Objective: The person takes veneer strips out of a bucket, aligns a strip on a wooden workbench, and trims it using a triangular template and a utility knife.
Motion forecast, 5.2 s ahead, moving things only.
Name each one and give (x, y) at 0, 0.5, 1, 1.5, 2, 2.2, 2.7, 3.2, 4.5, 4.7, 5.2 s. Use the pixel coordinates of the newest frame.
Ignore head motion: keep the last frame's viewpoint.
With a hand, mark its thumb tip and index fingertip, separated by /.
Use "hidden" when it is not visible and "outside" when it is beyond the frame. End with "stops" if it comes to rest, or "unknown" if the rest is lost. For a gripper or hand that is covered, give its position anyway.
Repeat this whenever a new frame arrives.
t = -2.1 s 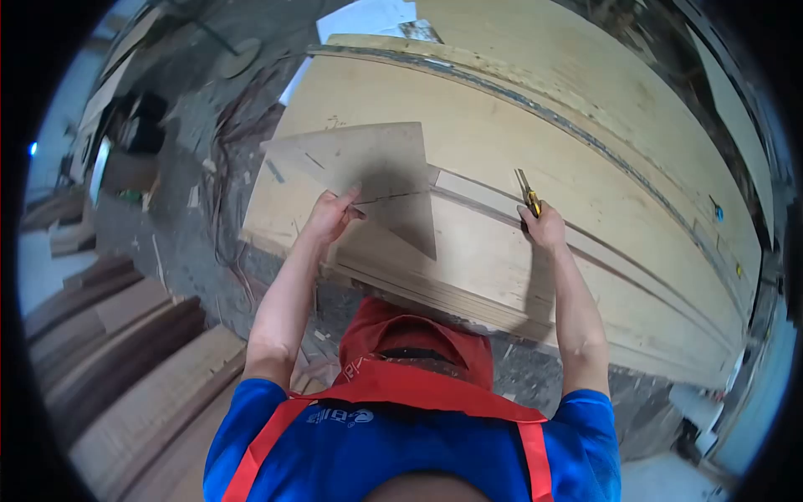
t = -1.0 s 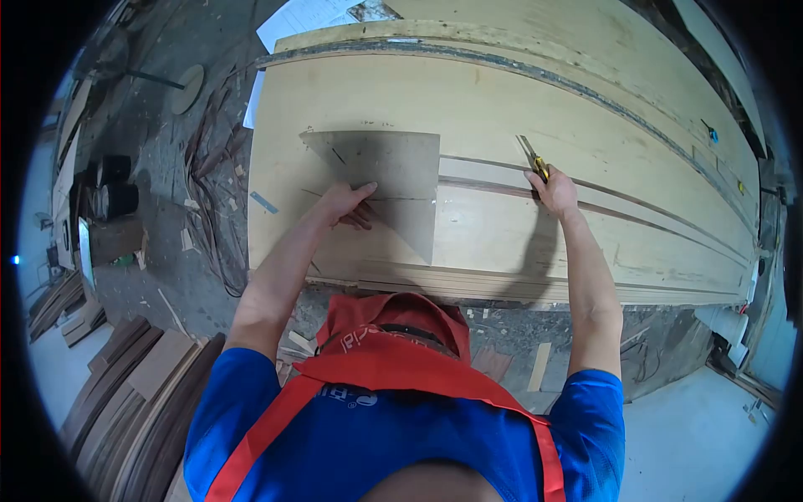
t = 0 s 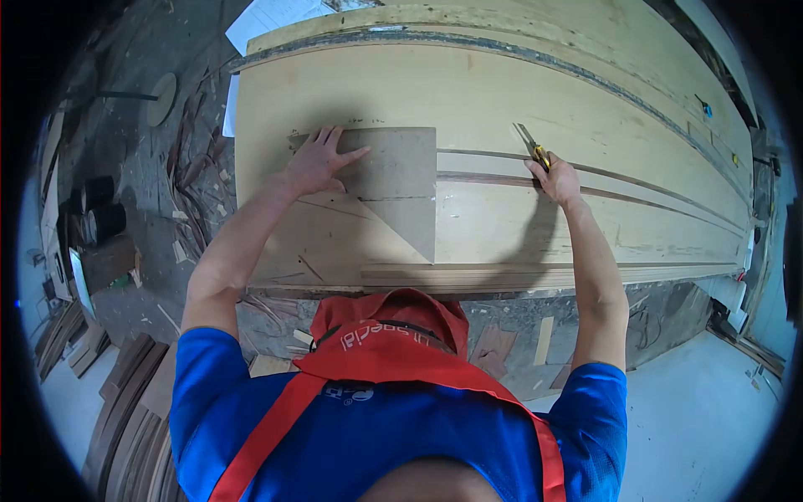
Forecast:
yellow utility knife: (538, 151) (537, 151) (536, 160) (542, 165) (451, 181) (446, 176) (441, 181) (439, 209) stops
left hand: (340, 187)/(368, 144) (360, 194)/(388, 151) (408, 208)/(412, 148) stops

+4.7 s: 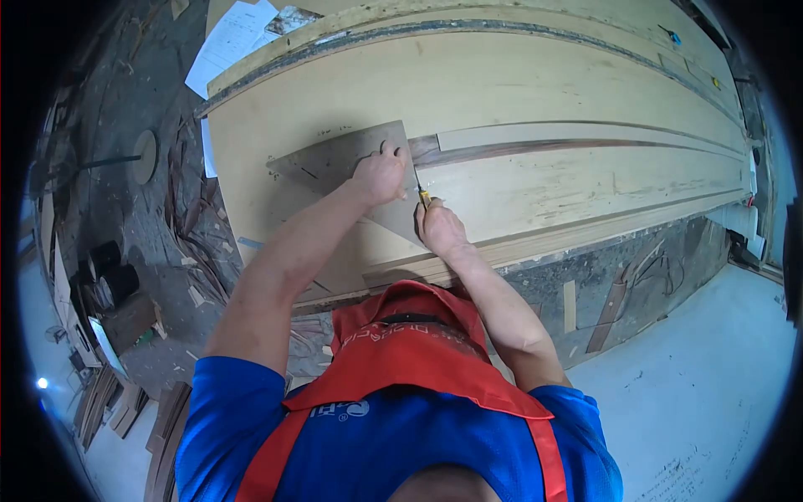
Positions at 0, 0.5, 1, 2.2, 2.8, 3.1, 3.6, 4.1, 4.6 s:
triangular template board: (363, 171) (362, 169) (363, 170) (364, 171) (364, 170) (366, 170) (366, 171) (363, 174) (330, 186)
yellow utility knife: (424, 197) (424, 197) (425, 199) (422, 162) (421, 178) (424, 193) (427, 205) (427, 201) (386, 208)
left hand: (401, 198)/(398, 162) (402, 198)/(428, 166) (402, 199)/(425, 168) (400, 198)/(395, 152) (400, 196)/(395, 150) (401, 196)/(395, 150) (402, 197)/(395, 151) (392, 184)/(382, 136) (339, 182)/(316, 149)
right hand: (421, 209)/(434, 213) (421, 207)/(434, 211) (422, 209)/(434, 213) (417, 172)/(429, 183) (415, 186)/(427, 198) (420, 200)/(434, 208) (424, 214)/(437, 225) (420, 218)/(440, 217) (378, 236)/(398, 217)

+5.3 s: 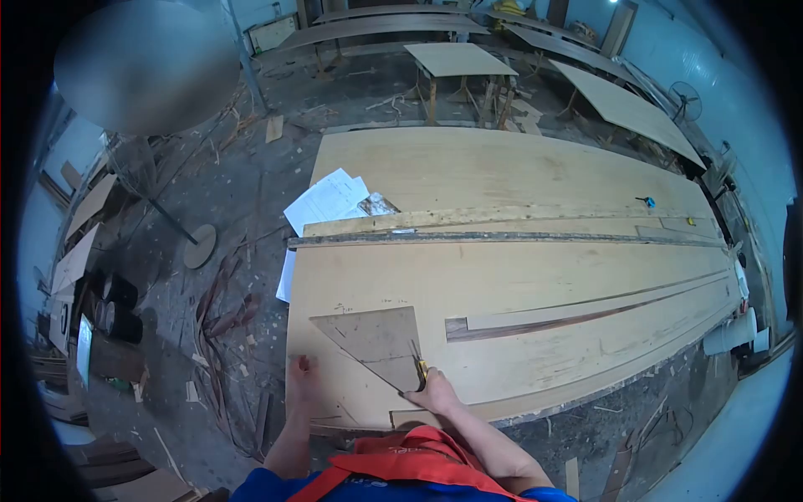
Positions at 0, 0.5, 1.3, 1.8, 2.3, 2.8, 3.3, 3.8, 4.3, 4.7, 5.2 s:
triangular template board: (380, 341) (422, 279) (456, 315) (384, 308) (343, 344) (346, 279) (339, 256) (352, 260) stops
yellow utility knife: (422, 368) (495, 318) (525, 353) (451, 333) (405, 371) (472, 406) (465, 411) (502, 409) (566, 407) (549, 287) (537, 186)
left hand: (316, 358)/(308, 356) (357, 352)/(348, 341) (303, 315)/(305, 305) (281, 353)/(282, 356) (333, 347)/(338, 340) (335, 287)/(337, 285) (331, 251)/(336, 256) (439, 363)/(435, 364) (583, 426)/(576, 421) (562, 299)/(553, 294) (546, 192)/(541, 180)
right hand: (413, 392)/(427, 376) (464, 333)/(474, 330) (491, 363)/(503, 363) (418, 348)/(428, 344) (387, 379)/(392, 379) (459, 403)/(457, 407) (465, 417)/(460, 420) (518, 414)/(500, 416) (583, 433)/(574, 422) (618, 417)/(609, 415) (644, 402)/(635, 406)

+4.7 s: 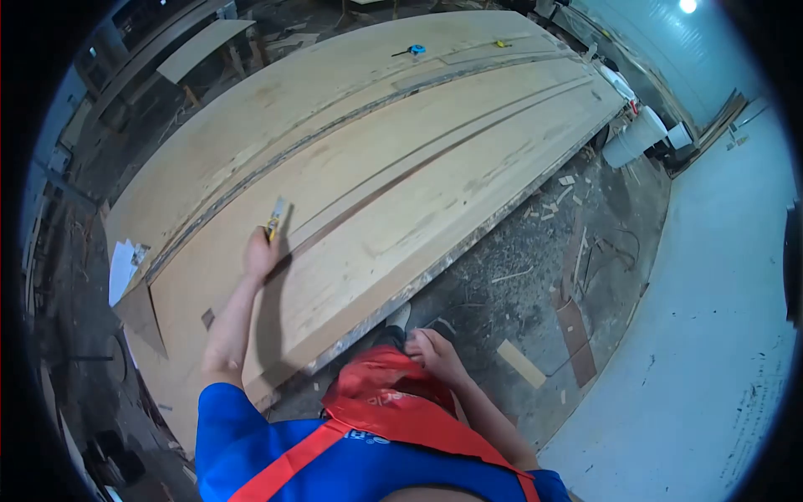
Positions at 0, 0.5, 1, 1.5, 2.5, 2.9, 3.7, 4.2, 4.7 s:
yellow utility knife: (272, 226) (227, 138) (240, 156) stops
long pale wood strip: (399, 167) (399, 167) (399, 167) (418, 144) (457, 149) (474, 147) (470, 194) (488, 208) (489, 211)
left hand: (274, 235)/(265, 236) (230, 139)/(219, 133) (456, 156)/(453, 153) (469, 136)/(459, 127) (498, 124)/(495, 121) (534, 133)/(531, 132) (471, 209)/(466, 210) (524, 186)/(502, 176) (531, 189)/(502, 177)
right hand: (419, 335)/(413, 334) (479, 288)/(474, 295) (530, 255)/(524, 261) (596, 225)/(588, 231) (590, 134)/(585, 134) (581, 107)/(575, 100) (557, 130)/(552, 127) (557, 139)/(554, 139) (558, 144)/(555, 146)

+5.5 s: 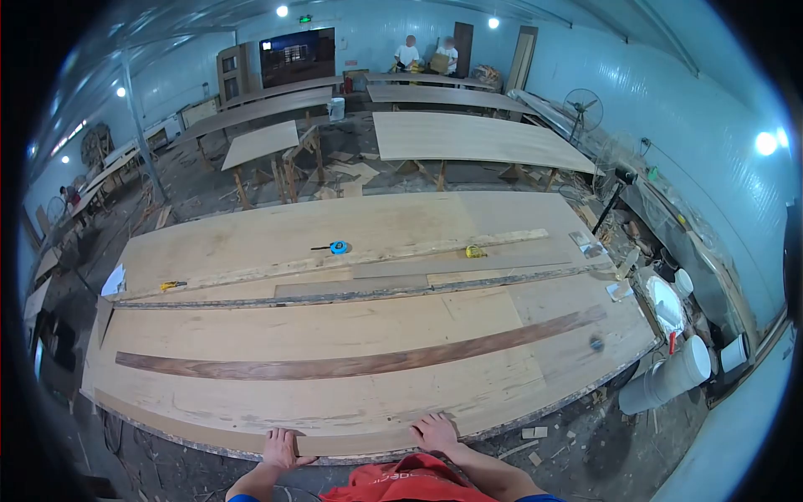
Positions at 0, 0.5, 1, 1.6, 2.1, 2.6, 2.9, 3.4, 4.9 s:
long pale wood strip: (358, 443) (358, 443) (357, 444) (355, 443) (364, 442) (399, 433) (433, 427) (476, 419) (546, 395)
left hand: (314, 461)/(291, 434) (315, 460)/(293, 435) (315, 457)/(295, 432) (318, 460)/(298, 435) (317, 460)/(299, 434) (325, 458)/(311, 432) (378, 452)/(365, 430) (454, 441)/(441, 418) (588, 387)/(575, 372)
right hand: (411, 430)/(416, 426) (410, 434)/(415, 425) (411, 450)/(413, 421) (417, 451)/(417, 420) (470, 439)/(472, 410) (489, 428)/(492, 406) (530, 409)/(531, 388) (578, 394)/(577, 372) (637, 325)/(636, 323)

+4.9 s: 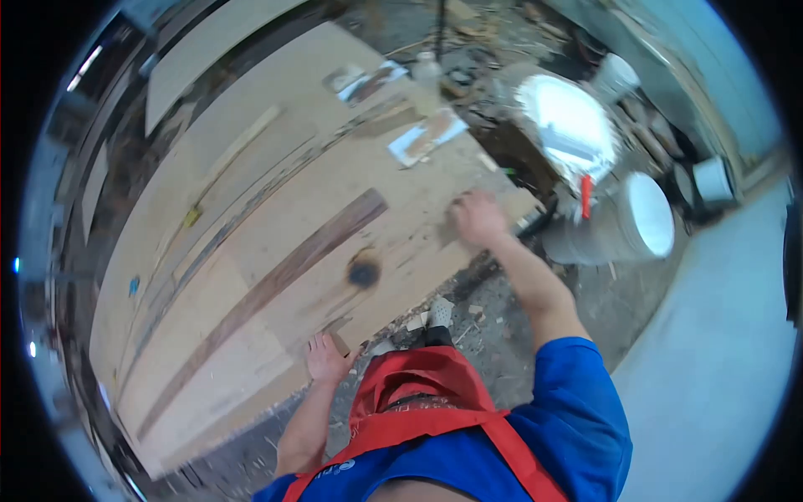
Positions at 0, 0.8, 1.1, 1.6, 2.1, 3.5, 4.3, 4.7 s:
clear plastic bottle: (427, 78) (427, 78) (423, 79) (368, 30) (358, 32) stops
small worn square block: (343, 79) (343, 79) (343, 79) (343, 79) (343, 79) (495, 326) (490, 326) (498, 329)
left hand: (358, 350)/(327, 336) (438, 288)/(405, 275) (446, 288)/(411, 277) stops
right hand: (459, 210)/(463, 200) (447, 117)/(455, 95) (421, 101)/(425, 83) (361, 51)/(368, 39) (362, 78)/(366, 68) (520, 342)/(498, 337) (503, 327)/(497, 319) (522, 320)/(513, 317)

